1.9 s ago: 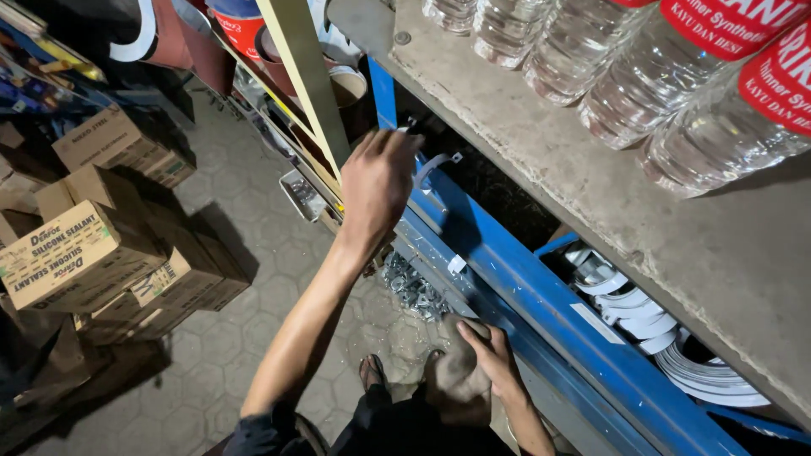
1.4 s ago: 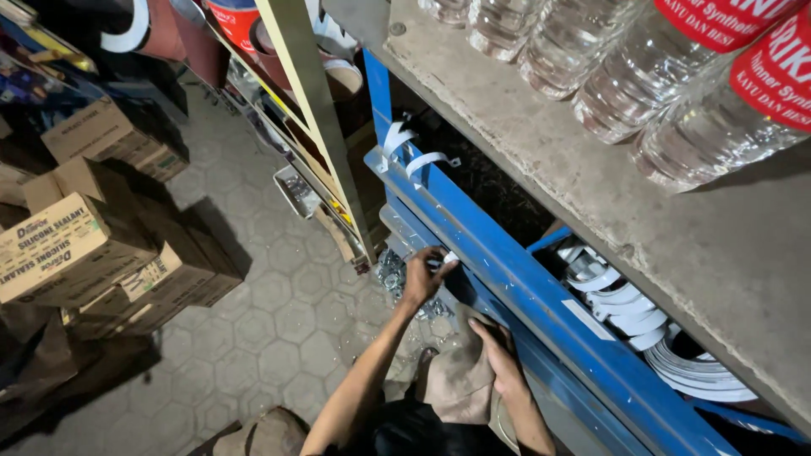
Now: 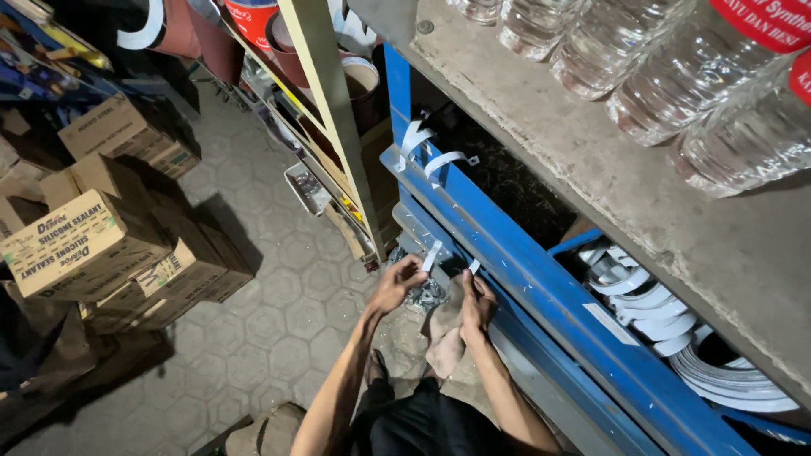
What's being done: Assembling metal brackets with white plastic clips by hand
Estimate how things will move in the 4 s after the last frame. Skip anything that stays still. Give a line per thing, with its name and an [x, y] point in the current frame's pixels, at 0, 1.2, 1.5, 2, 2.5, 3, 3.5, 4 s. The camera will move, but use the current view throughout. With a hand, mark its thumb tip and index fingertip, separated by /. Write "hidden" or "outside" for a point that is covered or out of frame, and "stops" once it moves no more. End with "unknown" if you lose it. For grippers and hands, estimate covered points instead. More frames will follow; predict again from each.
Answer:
beige cloth rag: [445, 332] [453, 296] [442, 304] [430, 278] [430, 280] [433, 327] [440, 279] [417, 284]
white curved bracket: [431, 256] [383, 308] [367, 275] [394, 297] [390, 289] [409, 308] [400, 296] [373, 295]
left hand: [429, 276]/[425, 271] [386, 316]/[386, 308] [374, 295]/[377, 274] [382, 294]/[395, 286] [376, 293]/[388, 285] [399, 312]/[400, 297] [389, 306]/[387, 286] [336, 303]/[379, 278]
right hand: [462, 267]/[471, 271] [402, 315]/[398, 305] [434, 299]/[439, 286] [413, 293]/[413, 285] [427, 277]/[430, 272] [417, 289]/[422, 283] [412, 291]/[422, 268] [386, 294]/[401, 275]

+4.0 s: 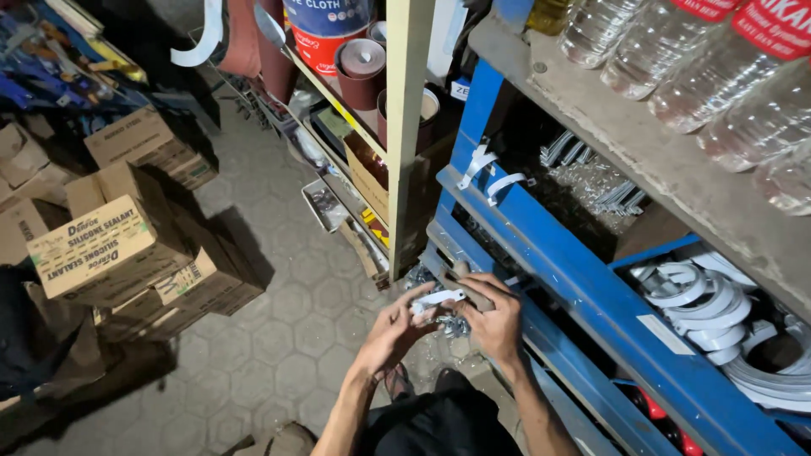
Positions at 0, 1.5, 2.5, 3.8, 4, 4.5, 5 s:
beige cloth rag: [474, 291] [476, 286] [449, 347] [491, 381] [495, 381] [501, 372] [531, 308]
white curved bracket: [437, 299] [433, 295] [433, 302] [496, 166] [498, 179] stops
left hand: [403, 304]/[434, 285] [446, 317]/[429, 279] [433, 335]/[431, 279] [514, 158]/[486, 135] [506, 206]/[488, 214] [506, 289]/[505, 280] [480, 309]/[482, 300]
right hand: [443, 300]/[458, 282] [467, 302]/[469, 288] [444, 340]/[433, 322] [507, 346]/[505, 340] [521, 342]/[516, 335] [537, 330]/[528, 326] [517, 305]/[521, 289]

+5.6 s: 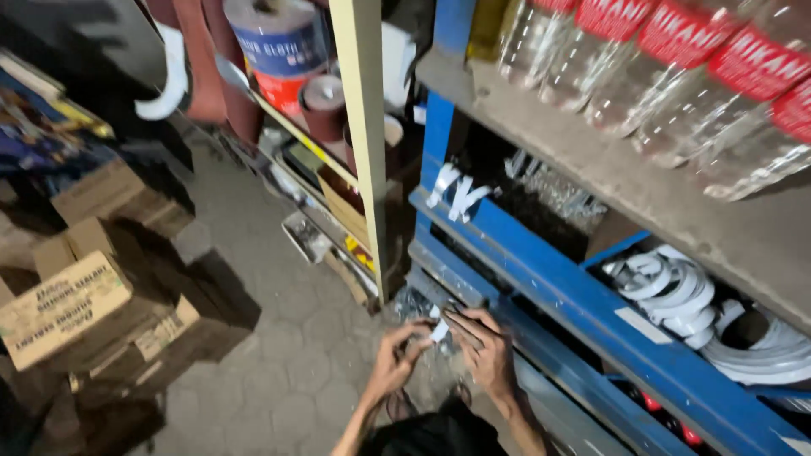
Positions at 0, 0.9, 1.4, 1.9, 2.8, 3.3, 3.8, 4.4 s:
beige cloth rag: [461, 324] [449, 335] [455, 327] [461, 307] [461, 338] [473, 389] [520, 350] [525, 329]
white curved bracket: [438, 327] [440, 328] [413, 306] [421, 311] [413, 303] [419, 242] [405, 296] [393, 293]
left hand: [430, 345]/[434, 336] [426, 345]/[429, 336] [418, 335]/[418, 325] [419, 327]/[417, 324] [408, 313]/[409, 312] [414, 260]/[414, 255] [398, 315]/[401, 308] [388, 315]/[389, 308]
right hand: [459, 336]/[449, 316] [455, 329]/[457, 315] [446, 345]/[440, 326] [447, 318]/[449, 307] [458, 337]/[455, 325] [500, 329]/[496, 336] [552, 336]/[553, 331] [513, 349]/[512, 333]

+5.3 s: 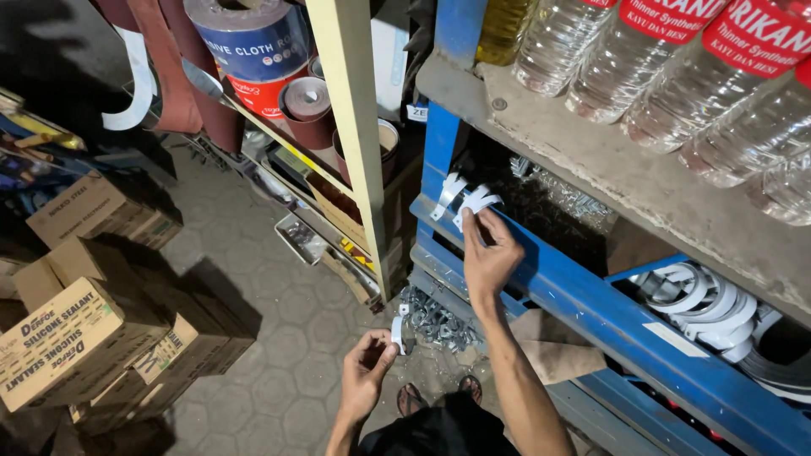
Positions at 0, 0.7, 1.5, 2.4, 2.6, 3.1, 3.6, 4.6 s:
white curved bracket: [470, 204] [478, 321] [495, 321] [462, 332] [456, 322] [464, 316] [476, 338] [477, 329]
white curved bracket: [398, 329] [462, 312] [482, 333] [439, 343] [435, 339] [431, 337] [441, 323] [434, 327]
white curved bracket: [483, 203] [483, 315] [506, 315] [473, 321] [474, 316] [476, 285] stops
left hand: [395, 350]/[396, 345] [464, 344]/[462, 333] [485, 360]/[478, 359] [472, 360]/[451, 336] [469, 349]/[451, 332] [446, 336]/[445, 318] stops
right hand: [463, 218]/[479, 209] [474, 356]/[475, 350] [493, 360]/[496, 344] [482, 358]/[475, 350] [466, 358]/[464, 347] [506, 334]/[505, 324] [494, 339]/[488, 336] [479, 340]/[479, 317]

